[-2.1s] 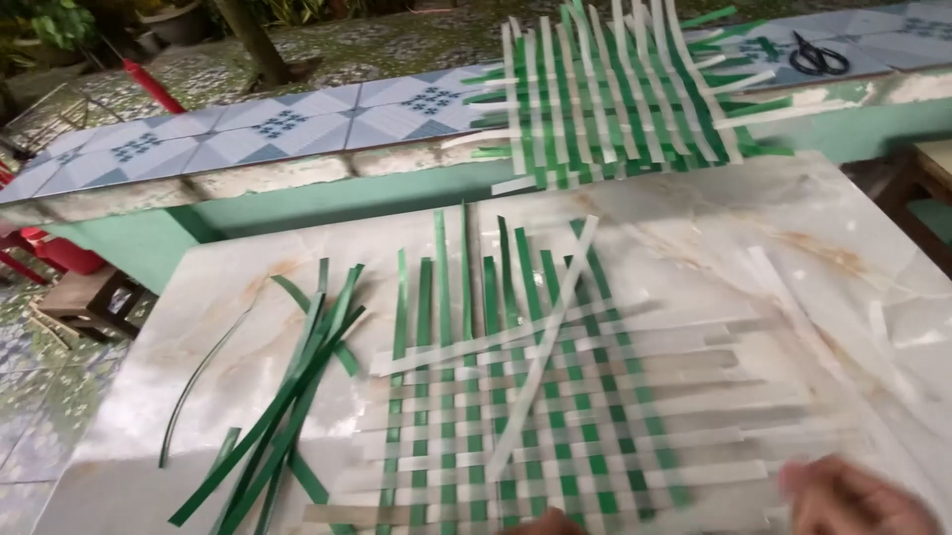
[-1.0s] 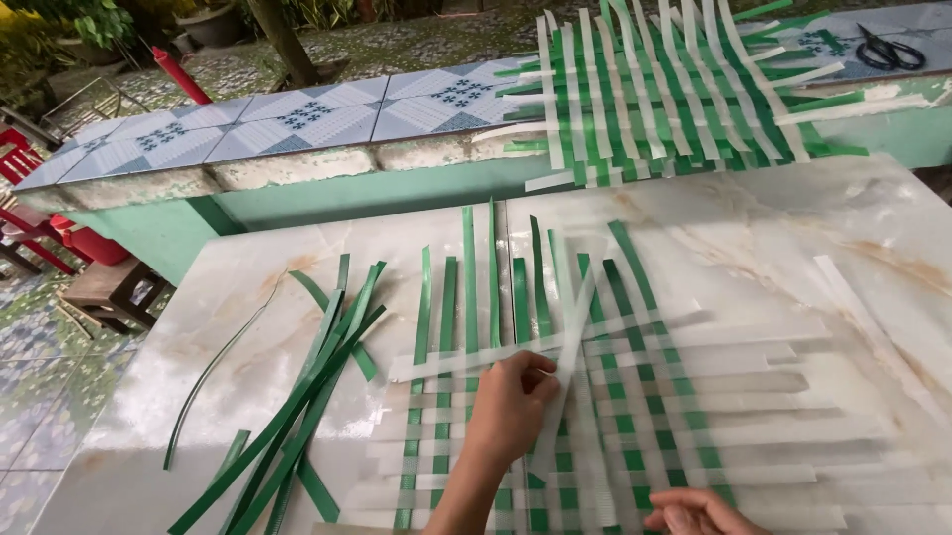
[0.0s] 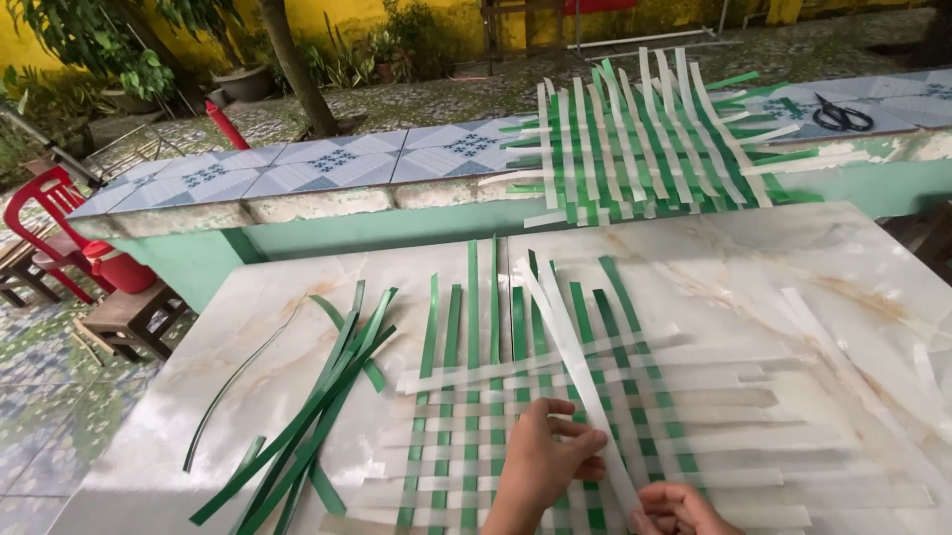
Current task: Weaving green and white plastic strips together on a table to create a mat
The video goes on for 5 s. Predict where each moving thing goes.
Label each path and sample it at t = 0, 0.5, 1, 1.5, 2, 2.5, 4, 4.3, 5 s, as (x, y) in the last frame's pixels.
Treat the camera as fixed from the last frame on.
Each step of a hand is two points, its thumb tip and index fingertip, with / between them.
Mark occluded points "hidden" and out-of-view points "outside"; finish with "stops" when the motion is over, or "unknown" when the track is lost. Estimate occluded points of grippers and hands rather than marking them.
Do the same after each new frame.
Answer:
long translucent white plastic strip: (580, 386) (570, 374) (577, 369) (578, 373) (589, 370) (592, 358) (598, 364) (598, 367) (598, 375)
shorter translucent white plastic strip: (576, 379) (608, 389) (617, 397) (605, 401) (613, 395) (619, 385) (626, 389) (627, 395) (630, 411)
left hand: (603, 427)/(577, 415) (604, 452)/(595, 473) (630, 463)/(596, 495) (617, 460)/(586, 486) (623, 449)/(593, 477) (627, 459)/(595, 477) (639, 469)/(599, 488) unknown

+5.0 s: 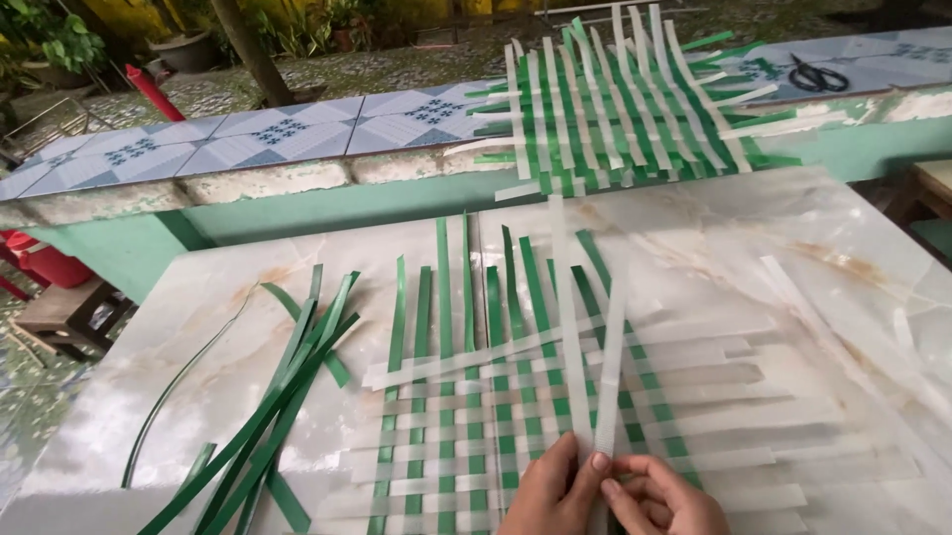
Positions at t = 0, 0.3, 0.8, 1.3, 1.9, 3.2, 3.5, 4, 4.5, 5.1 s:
long translucent white plastic strip: (574, 357) (586, 352) (603, 356) (602, 354) (581, 355) (579, 366) stops
shorter translucent white plastic strip: (608, 394) (605, 374) (607, 381) (612, 377) (598, 369) (589, 403) (591, 406) (594, 406) (592, 405) (589, 400)
left hand: (605, 451)/(574, 481) (606, 447)/(589, 486) (609, 454)/(609, 489) (612, 458)/(630, 481) (616, 456)/(597, 502) (620, 472)/(591, 501) (625, 479)/(608, 496) (623, 481)/(596, 501) (619, 482)/(606, 496) (625, 481)/(597, 501)
right hand: (603, 484)/(601, 474) (613, 488)/(608, 451) (606, 496)/(609, 452) (611, 495)/(614, 447) (618, 499)/(621, 445) (616, 514)/(613, 447) stops

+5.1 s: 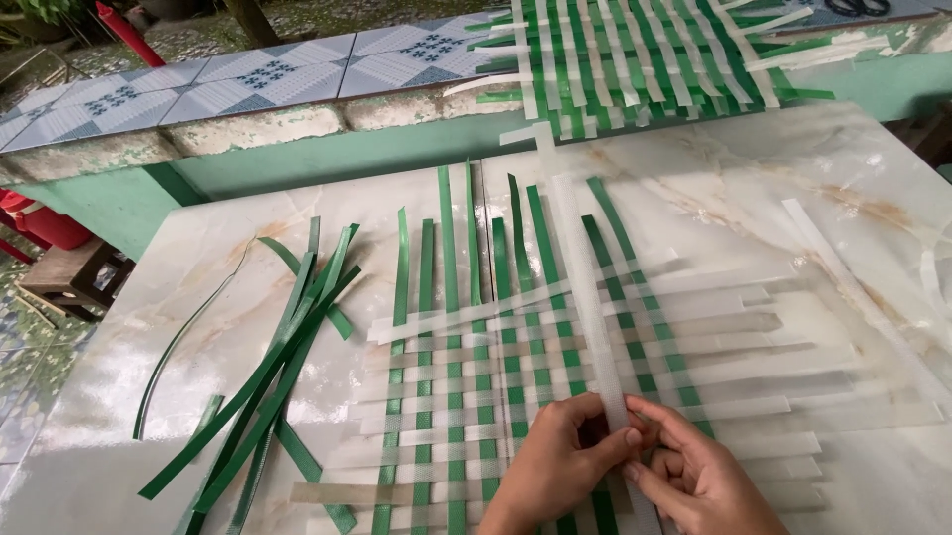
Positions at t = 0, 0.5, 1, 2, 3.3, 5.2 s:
long translucent white plastic strip: (591, 312) (587, 317) (619, 310) (931, 310) (912, 338) hidden
shorter translucent white plastic strip: (599, 349) (596, 351) (627, 341) outside (931, 356) hidden
left hand: (638, 428)/(609, 447) (633, 428)/(608, 447) (608, 405)/(619, 398) (617, 413)/(621, 407) (620, 412)/(624, 409) (540, 364)/(494, 316)
right hand: (628, 464)/(626, 400) (626, 464)/(624, 401) (659, 430)/(669, 419) outside outside (788, 375)/(777, 335)

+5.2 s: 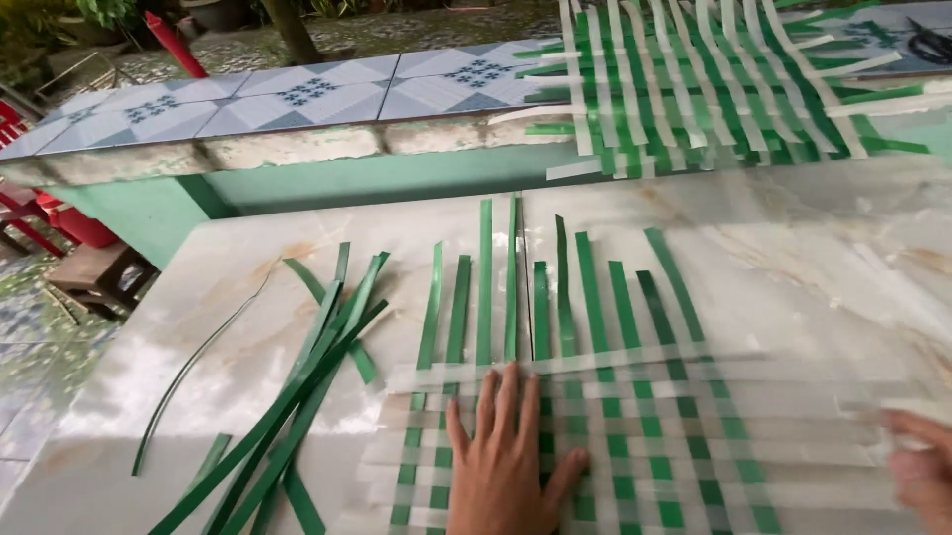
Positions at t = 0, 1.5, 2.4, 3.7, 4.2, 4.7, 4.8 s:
translucent white plastic strip: (573, 364) (584, 357) (589, 358) (589, 358) (589, 358) (619, 357) (646, 362)
left hand: (591, 445)/(537, 378) (610, 439)/(539, 362) (612, 441)/(542, 360) (612, 442)/(540, 363) (612, 446)/(535, 367) (584, 418)/(524, 337) (562, 388)/(506, 316)
right hand: (881, 474)/(864, 422) (633, 333)/(604, 346) (663, 314)/(656, 315) (741, 382)/(737, 351) (732, 329)/(704, 317) (664, 376)/(656, 376) (719, 379)/(703, 385)

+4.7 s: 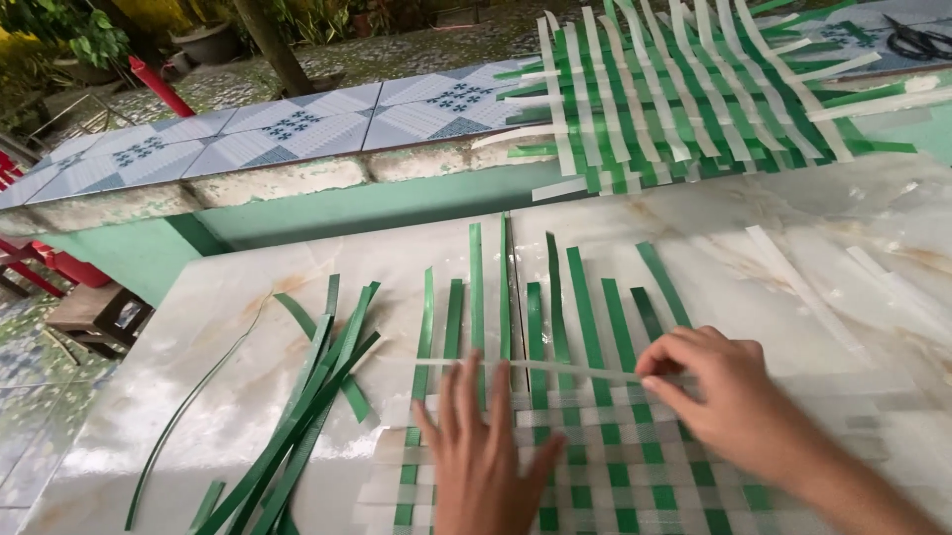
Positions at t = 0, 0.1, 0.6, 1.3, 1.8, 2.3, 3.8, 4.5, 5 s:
translucent white plastic strip: (602, 374) (628, 379) (800, 312) (861, 379) (873, 348) (879, 328) (839, 362) (799, 325) (794, 326)
left hand: (571, 439)/(503, 360) (542, 412)/(479, 342) (665, 375)/(638, 321) (735, 471)/(705, 412) (737, 465)/(709, 411) (767, 492)/(709, 414) (643, 438)/(641, 392) (634, 433)/(607, 355) (616, 393)/(609, 327)
right hand: (648, 392)/(641, 392) (702, 393)/(687, 400) (820, 333)/(855, 377) (826, 366)/(818, 384) (765, 340)/(777, 367) (741, 339)/(737, 354) (677, 387)/(656, 362) (679, 390)/(674, 351) (677, 391)/(706, 327)

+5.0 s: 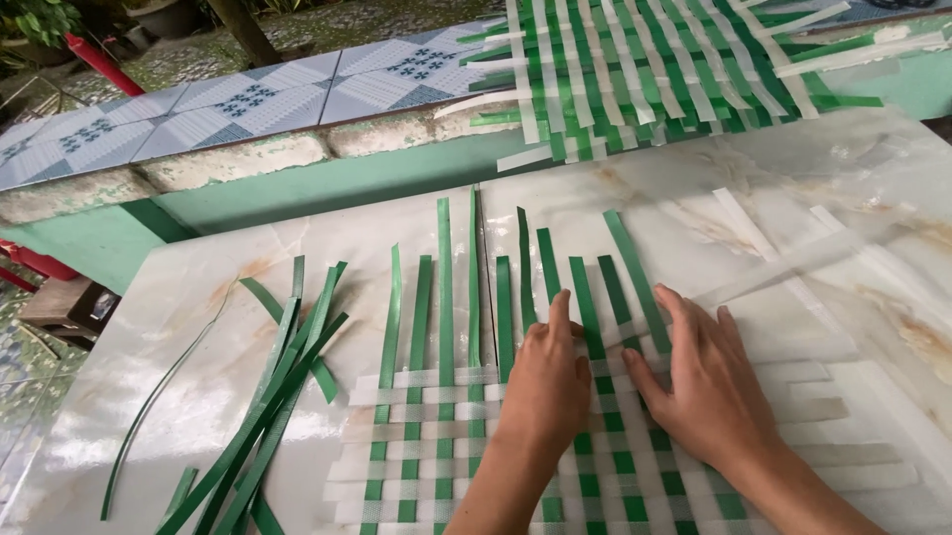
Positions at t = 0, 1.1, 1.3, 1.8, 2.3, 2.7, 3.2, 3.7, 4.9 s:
translucent white plastic strip: (739, 287) (760, 311) (761, 316) (750, 321) (734, 335) (733, 331) (730, 344) (714, 331) (705, 328)
left hand: (572, 361)/(566, 297) (569, 326)/(572, 296) (560, 321)/(564, 294) (522, 335)/(545, 304) (551, 325)/(511, 312) (546, 343)/(507, 310) (502, 324)/(516, 317) (511, 358)/(519, 319) (511, 344)/(528, 318)

